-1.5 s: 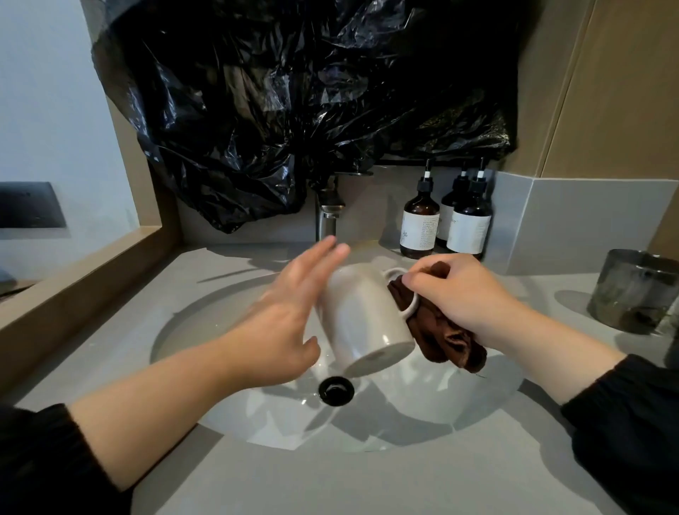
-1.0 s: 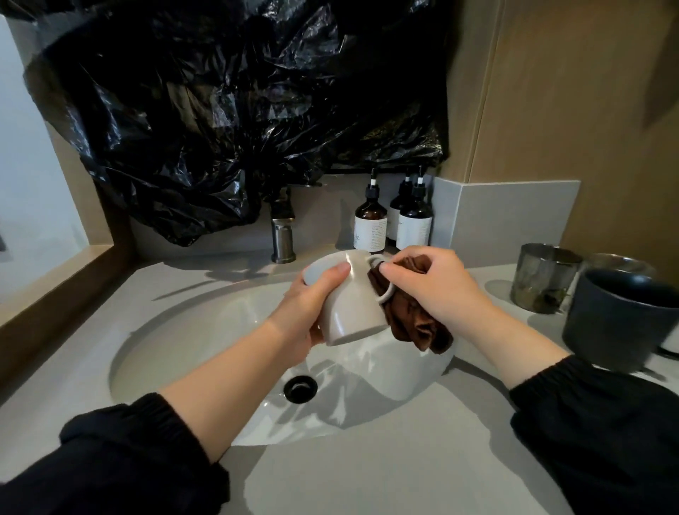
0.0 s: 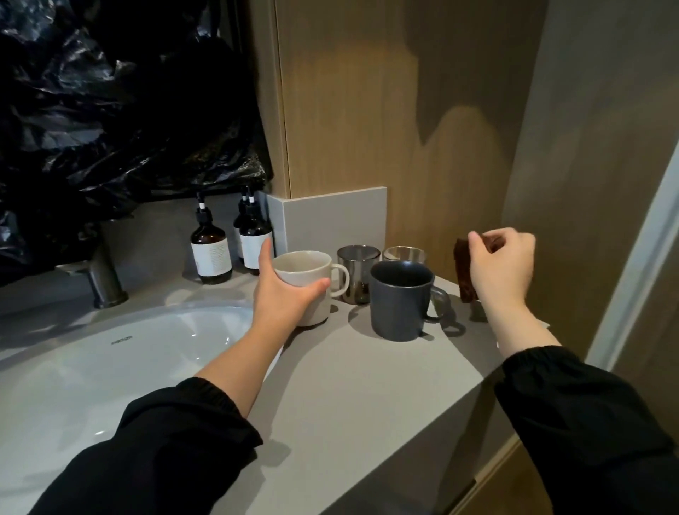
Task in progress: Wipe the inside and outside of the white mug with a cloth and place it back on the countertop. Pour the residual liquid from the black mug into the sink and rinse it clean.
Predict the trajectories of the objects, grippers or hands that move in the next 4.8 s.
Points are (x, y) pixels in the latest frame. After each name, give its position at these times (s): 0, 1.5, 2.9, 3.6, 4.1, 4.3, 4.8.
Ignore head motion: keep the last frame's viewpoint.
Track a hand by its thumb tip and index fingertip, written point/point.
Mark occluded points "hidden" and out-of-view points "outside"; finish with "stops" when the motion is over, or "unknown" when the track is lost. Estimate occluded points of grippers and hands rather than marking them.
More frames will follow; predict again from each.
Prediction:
brown cloth: (467, 268) (466, 295) hidden hidden hidden hidden hidden
black mug: (401, 301) (356, 323) (113, 329) (133, 350) (73, 360) (63, 355) (69, 356)
left hand: (329, 279)/(270, 235) (324, 308)/(346, 335) (26, 377)/(45, 377) (82, 372)/(75, 384) (32, 346)/(33, 361) (18, 343)/(16, 358) (18, 342)/(15, 360)
right hand: (476, 229)/(484, 237) (402, 281)/(384, 301) (119, 337)/(122, 298) (143, 309)/(129, 339) (142, 239)/(142, 231) (98, 226)/(103, 205) (129, 217)/(110, 209)

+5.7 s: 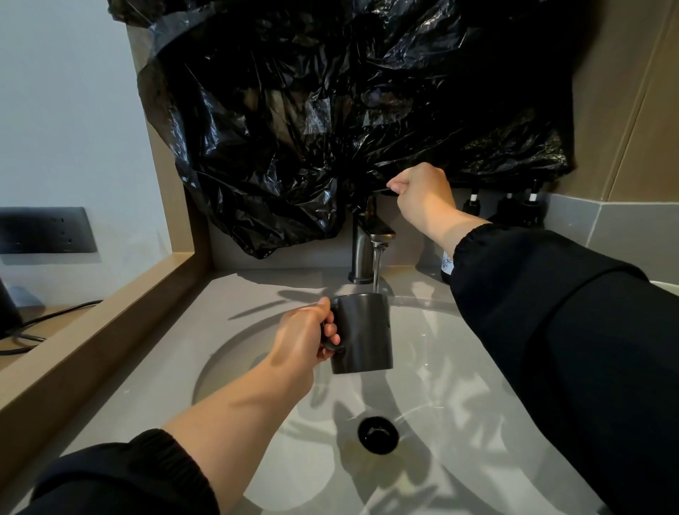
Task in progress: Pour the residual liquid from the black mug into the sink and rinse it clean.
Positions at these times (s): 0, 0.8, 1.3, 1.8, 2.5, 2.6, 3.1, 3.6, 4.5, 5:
black mug: (361, 332) (375, 309) (408, 306) (416, 307) (381, 319) (375, 321) (365, 303) (367, 318) (390, 313) (377, 317)
left hand: (326, 300)/(332, 320) (331, 295)/(341, 305) (366, 299)/(375, 303) (369, 299)/(384, 296) (357, 295)/(364, 294) (359, 300)/(363, 304) (339, 295)/(340, 299) (343, 315)/(354, 328) (372, 282)/(380, 281) (346, 276)/(355, 288)
right hand: (402, 184)/(390, 187) (371, 313)/(378, 309) (405, 311)/(401, 312) (406, 332)/(405, 304) (374, 321)/(392, 296) (370, 324)/(388, 292) (364, 314)/(399, 267) (355, 297)/(373, 293) (393, 277)/(397, 305) (380, 283)/(382, 308)

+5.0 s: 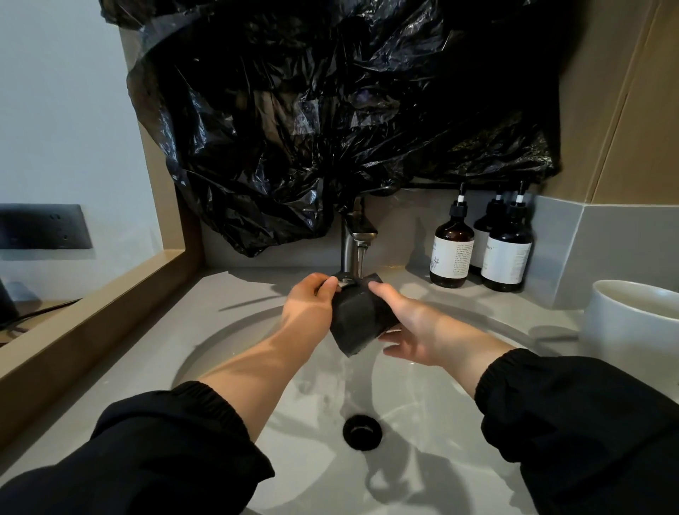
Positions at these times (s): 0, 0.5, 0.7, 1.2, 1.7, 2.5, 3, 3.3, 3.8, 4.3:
black mug: (361, 315) (378, 313) (376, 315) (357, 316) (354, 327) (373, 322) (365, 293) (360, 295) (365, 318) (365, 320)
left hand: (331, 274)/(340, 286) (342, 284)/(355, 285) (345, 283)/(353, 284) (314, 286)/(324, 305) (316, 310)/(333, 315) (334, 285)/(336, 288) (326, 273)/(335, 276) (324, 289)/(334, 292) (329, 281)/(336, 289) (331, 286)/(338, 305)
right hand: (364, 282)/(368, 307) (380, 282)/(390, 299) (378, 284)/(384, 301) (358, 292)/(373, 297) (360, 323)/(369, 284) (386, 292)/(388, 331) (389, 273)/(369, 302) (374, 273)/(379, 295) (383, 286)/(374, 326) (398, 278)/(367, 336)

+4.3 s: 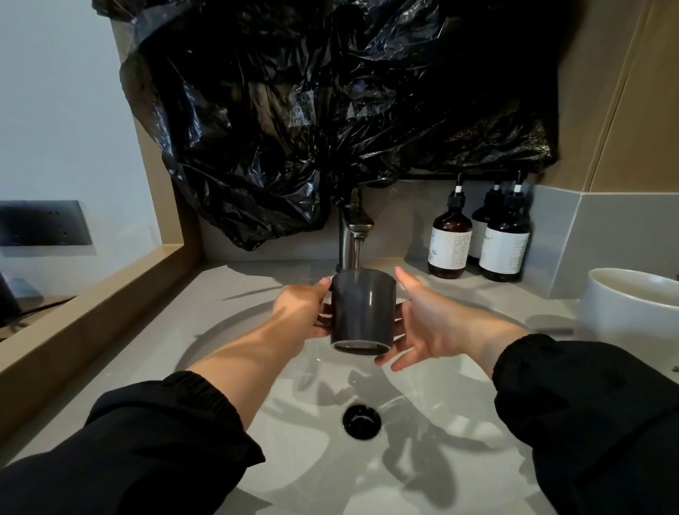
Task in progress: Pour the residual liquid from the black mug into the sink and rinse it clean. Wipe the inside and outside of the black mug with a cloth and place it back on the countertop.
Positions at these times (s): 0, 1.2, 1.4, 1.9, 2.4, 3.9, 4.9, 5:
black mug: (363, 311) (367, 311) (373, 310) (367, 304) (376, 305) (372, 309) (515, 328) (502, 337)
left hand: (328, 278)/(336, 297) (329, 284)/(337, 292) (340, 284)/(339, 308) (337, 295)/(335, 313) (345, 334)/(334, 338) (360, 314)/(353, 335) (485, 290)/(490, 328) (472, 296)/(477, 335)
right hand: (395, 269)/(365, 327) (386, 280)/(369, 307) (385, 278)/(370, 298) (384, 269)/(367, 292) (370, 302)/(372, 309) (392, 221)/(394, 192) outside outside

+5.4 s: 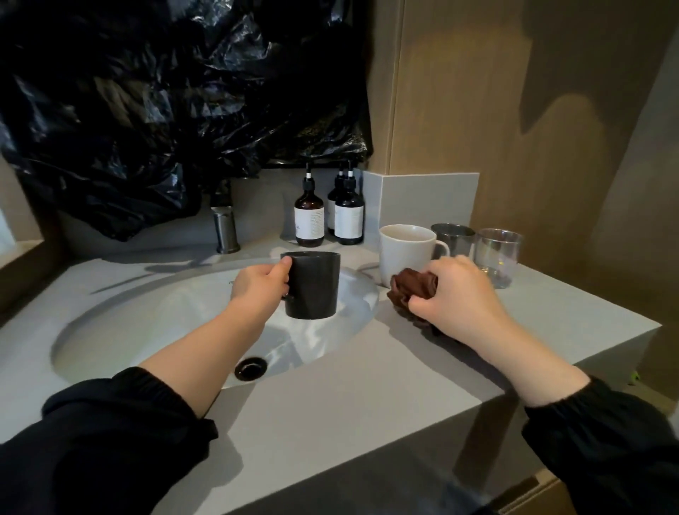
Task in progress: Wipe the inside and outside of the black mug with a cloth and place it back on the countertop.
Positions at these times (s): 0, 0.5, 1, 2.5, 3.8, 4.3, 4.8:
brown cloth: (412, 291) (289, 279) (297, 288) (253, 288) (294, 276) (277, 252) (255, 270)
black mug: (312, 285) (247, 294) (252, 295) (220, 291) (237, 300) (225, 290) (215, 286)
left hand: (285, 255)/(286, 284) (220, 267)/(213, 295) (221, 254)/(220, 256) (219, 265)/(237, 281) (247, 282)/(230, 270) (233, 270)/(225, 271) (217, 259)/(222, 277)
right hand: (409, 294)/(429, 295) (259, 271)/(251, 257) (261, 295)/(266, 283) (253, 294)/(230, 274) (272, 269)/(256, 263) (266, 242)/(250, 225) (255, 279)/(234, 258)

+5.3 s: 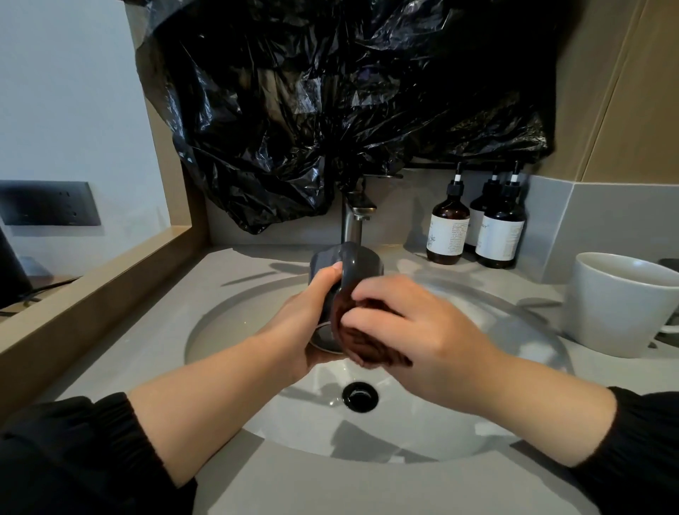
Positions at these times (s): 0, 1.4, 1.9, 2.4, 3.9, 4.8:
brown cloth: (366, 336) (448, 330) (462, 347) (455, 293) (407, 313) (405, 318)
black mug: (342, 287) (370, 321) (388, 348) (370, 327) (359, 315) (351, 298)
left hand: (348, 264)/(366, 293) (369, 288)/(385, 311) (372, 284)/(382, 305) (338, 277)/(355, 316) (319, 274)/(358, 314) (312, 264)/(363, 302)
right hand: (373, 330)/(351, 311) (402, 319)/(393, 296) (397, 338)/(402, 326) (430, 238)/(433, 241) (389, 307)/(376, 291) (380, 301)/(373, 287)

